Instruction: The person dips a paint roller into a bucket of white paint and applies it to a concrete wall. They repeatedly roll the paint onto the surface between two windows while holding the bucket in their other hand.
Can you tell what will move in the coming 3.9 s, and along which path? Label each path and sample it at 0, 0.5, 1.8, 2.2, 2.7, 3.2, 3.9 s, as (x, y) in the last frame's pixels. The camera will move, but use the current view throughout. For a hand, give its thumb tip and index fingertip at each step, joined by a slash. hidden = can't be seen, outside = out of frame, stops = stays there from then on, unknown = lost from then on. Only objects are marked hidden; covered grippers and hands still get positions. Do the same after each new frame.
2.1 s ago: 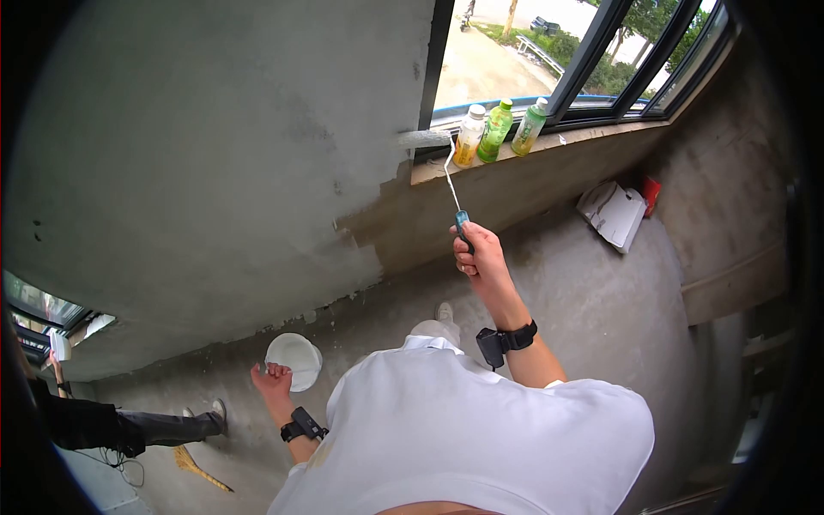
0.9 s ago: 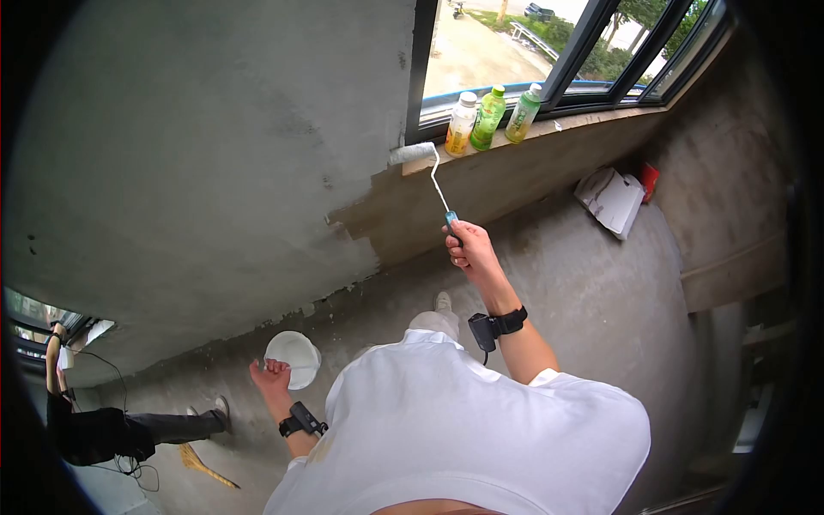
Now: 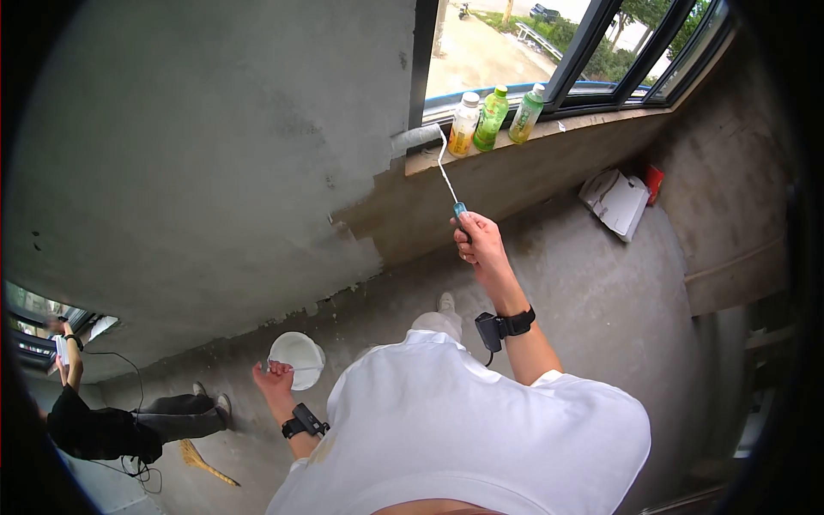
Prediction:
small paint roller with blue handle: (442, 165) (429, 192) (382, 184) (373, 204) (367, 212) (368, 209) (370, 217)
right hand: (463, 214)/(456, 225) (451, 227)/(446, 240) (408, 229)/(409, 244) (394, 242)/(397, 257) (388, 244)/(390, 258) (392, 237)/(391, 249) (396, 240)/(393, 251)

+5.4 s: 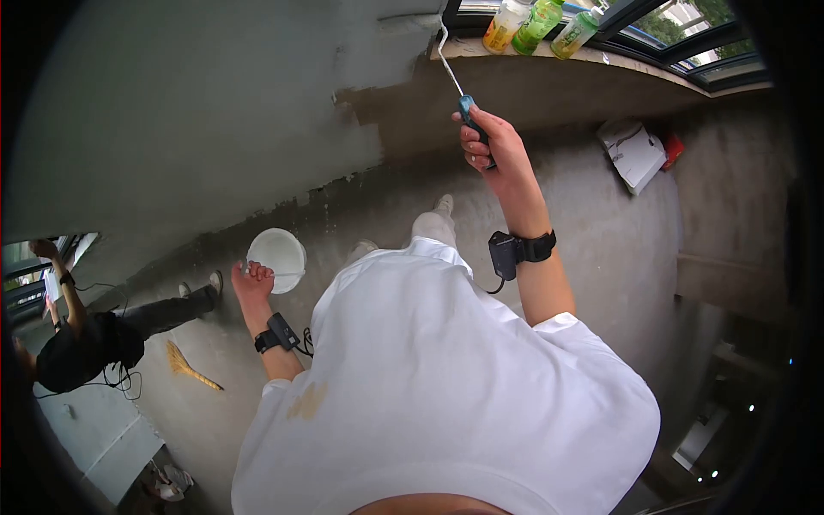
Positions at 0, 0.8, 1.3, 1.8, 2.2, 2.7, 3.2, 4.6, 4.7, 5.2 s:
small paint roller with blue handle: (443, 58) (442, 68) (440, 100) (433, 109) (333, 207) (309, 247) (313, 241) (334, 258) (342, 265) (364, 283)
white paint bucket: (277, 260) (281, 259) (277, 256) (282, 253) (283, 247) (290, 246) (297, 250) (287, 277) (292, 283) (300, 304)
left hand: (239, 260)/(248, 270) (241, 256)/(249, 265) (238, 254)/(247, 262) (242, 249)/(250, 258) (250, 237)/(258, 246) (263, 229)/(270, 240) (267, 234)/(276, 243) (233, 260)/(246, 271) (235, 266)/(250, 274) (240, 282)/(257, 291)
right hand: (474, 109)/(459, 119) (472, 110)/(458, 121) (461, 132)/(452, 145) (445, 139)/(443, 154) (390, 223)/(400, 236) (333, 247)/(349, 259) (341, 243)/(356, 254) (404, 276)/(406, 265) (416, 283)/(419, 272) (443, 300)/(446, 288)

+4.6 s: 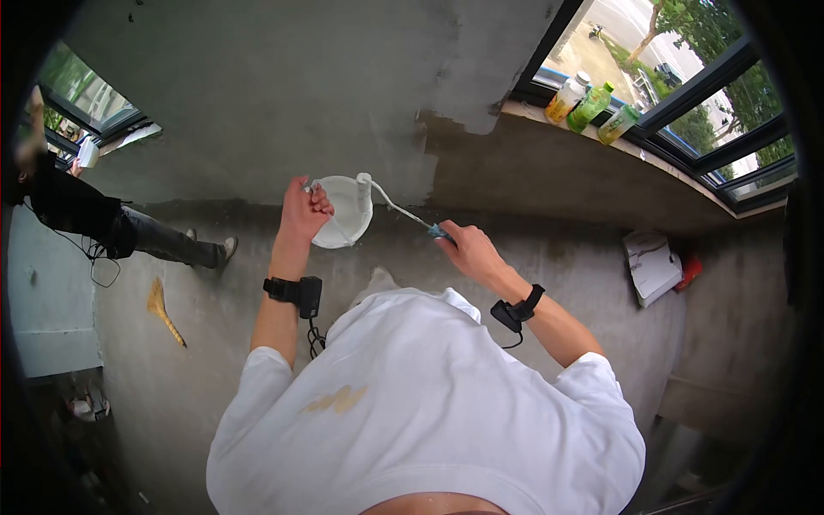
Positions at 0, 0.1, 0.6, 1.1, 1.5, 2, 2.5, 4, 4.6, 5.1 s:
small paint roller with blue handle: (393, 206) (398, 211) (412, 228) (340, 182) outside hidden hidden hidden hidden hidden
white paint bucket: (341, 212) (344, 218) (346, 233) (275, 213) (192, 225) (158, 263) (160, 281) (160, 263) (166, 248) (176, 234)
left hand: (306, 177)/(312, 190) (307, 180)/(315, 193) (309, 187)/(318, 203) (244, 177)/(245, 192) (178, 199)/(179, 210) (143, 250)/(146, 256) (146, 270)/(149, 277) (148, 253)/(151, 259) (154, 236)/(156, 244) (162, 222)/(163, 229)
right hand: (442, 242)/(446, 235) (451, 249)/(456, 242) (469, 268)/(475, 260) (404, 202)/(413, 195) outside unknown

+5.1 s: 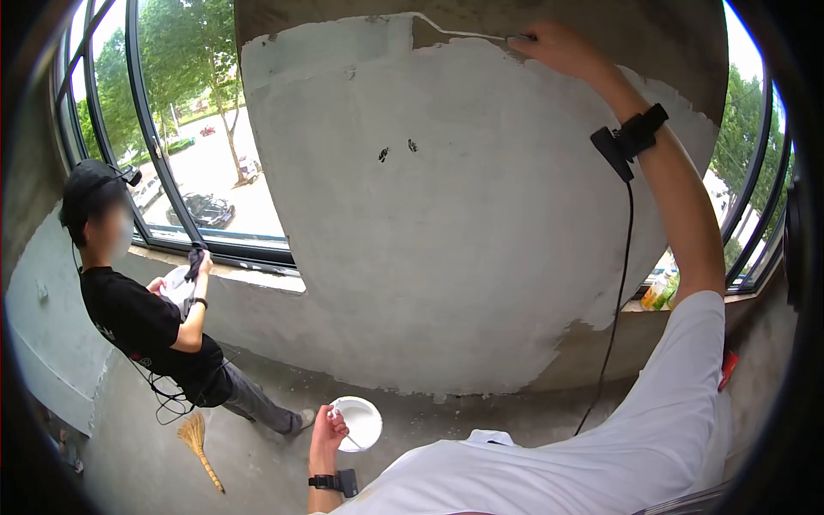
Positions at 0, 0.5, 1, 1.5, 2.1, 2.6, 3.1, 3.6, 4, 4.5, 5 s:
small paint roller with blue handle: (444, 32) (431, 32) (570, 63) (550, 51) (625, 74) (607, 68) (641, 83) (686, 114) (663, 98) (661, 92) (679, 102)
white paint bucket: (355, 424) (360, 433) (393, 422) (411, 413) (425, 415) (456, 414) (454, 415) (483, 410) (505, 404) (512, 397) (508, 396)
left hand: (331, 406)/(334, 415) (341, 414)/(343, 422) (369, 403)/(372, 412) (392, 395)/(391, 405) (407, 395)/(406, 406) (433, 399)/(435, 408) (436, 397)/(438, 406) (460, 393)/(463, 402) (485, 384)/(486, 394) (495, 377)/(495, 386) (492, 376)/(490, 386)
right hand: (512, 41)/(532, 50) (486, 36)/(505, 42) (628, 88)/(637, 93) (608, 73)/(613, 75) (675, 102)/(686, 111) (653, 94)/(657, 95) (683, 110)/(690, 117) (718, 142)/(724, 150) (698, 128)/(699, 126) (705, 127)/(703, 123) (721, 136)/(719, 133)

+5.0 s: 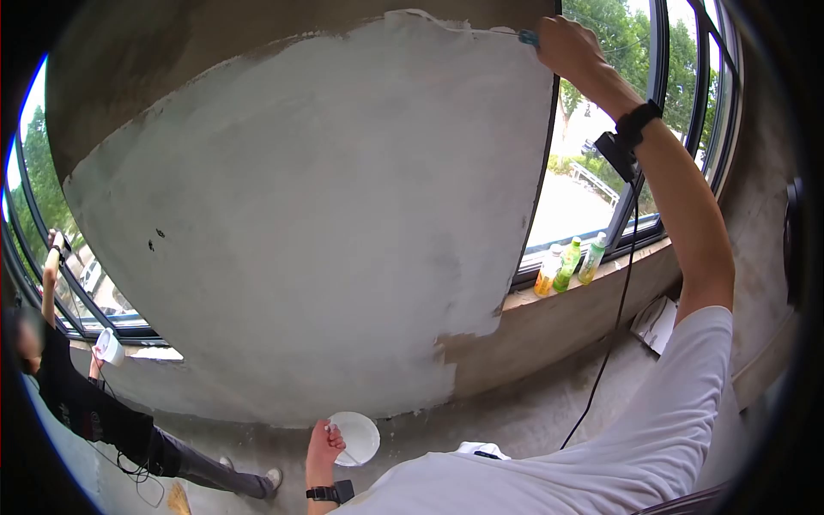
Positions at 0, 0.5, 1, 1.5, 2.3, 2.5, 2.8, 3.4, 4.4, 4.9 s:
small paint roller with blue handle: (451, 28) (329, 33) (500, 42) (453, 35) (566, 53) (534, 43) (504, 36) (565, 133) (515, 92) (493, 80)
white paint bucket: (353, 439) (341, 446) (357, 441) (367, 442) (387, 432) (405, 429) (425, 429) (412, 435) (357, 447) (355, 449)
left hand: (329, 421)/(328, 431) (319, 427)/(320, 437) (332, 422)/(332, 432) (340, 422)/(342, 432) (363, 416)/(365, 426) (379, 413)/(381, 423) (398, 412)/(401, 421) (389, 417)/(391, 425) (336, 430)/(336, 440) (330, 432)/(331, 442)
right hand: (548, 43)/(546, 40) (439, 21)/(439, 21) (586, 66)/(586, 67) (549, 53)/(550, 56) (634, 79)/(636, 80) (608, 64)/(608, 66) (588, 52)/(585, 50) (588, 192)/(587, 213) (525, 144)/(526, 172) (500, 129)/(502, 158)

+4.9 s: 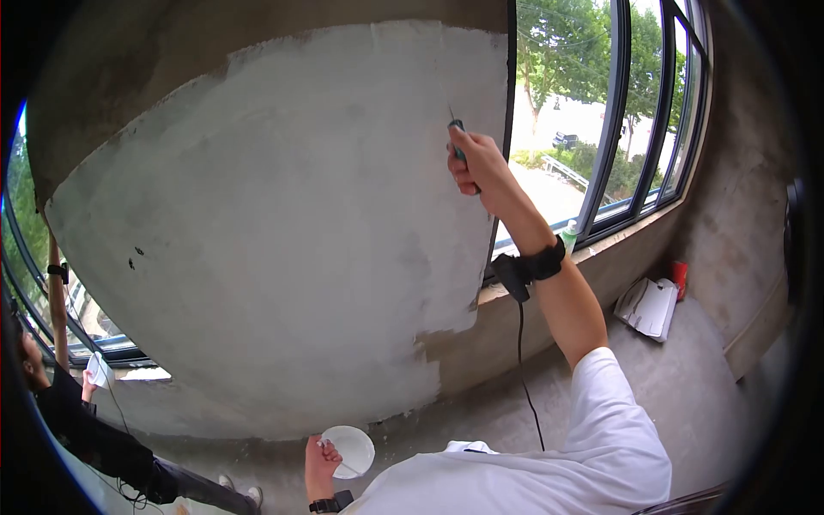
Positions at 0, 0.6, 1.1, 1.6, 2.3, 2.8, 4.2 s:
small paint roller with blue handle: (443, 80) (391, 87) (380, 135) (354, 172) (326, 172) (284, 192) (172, 170)
white paint bucket: (346, 452) (336, 459) (324, 464) (312, 471) (309, 476) (283, 463) (244, 465)
left hand: (319, 437)/(322, 447) (309, 443)/(313, 454) (298, 448)/(301, 459) (288, 454)/(289, 464) (278, 465)/(284, 474) (255, 450)/(258, 458) (221, 446)/(225, 455)
right hand: (453, 126)/(456, 154) (406, 135)/(414, 162) (397, 189)/(405, 217) (367, 221)/(373, 247) (339, 227)/(351, 252) (297, 249)/(308, 274) (188, 215)/(197, 240)

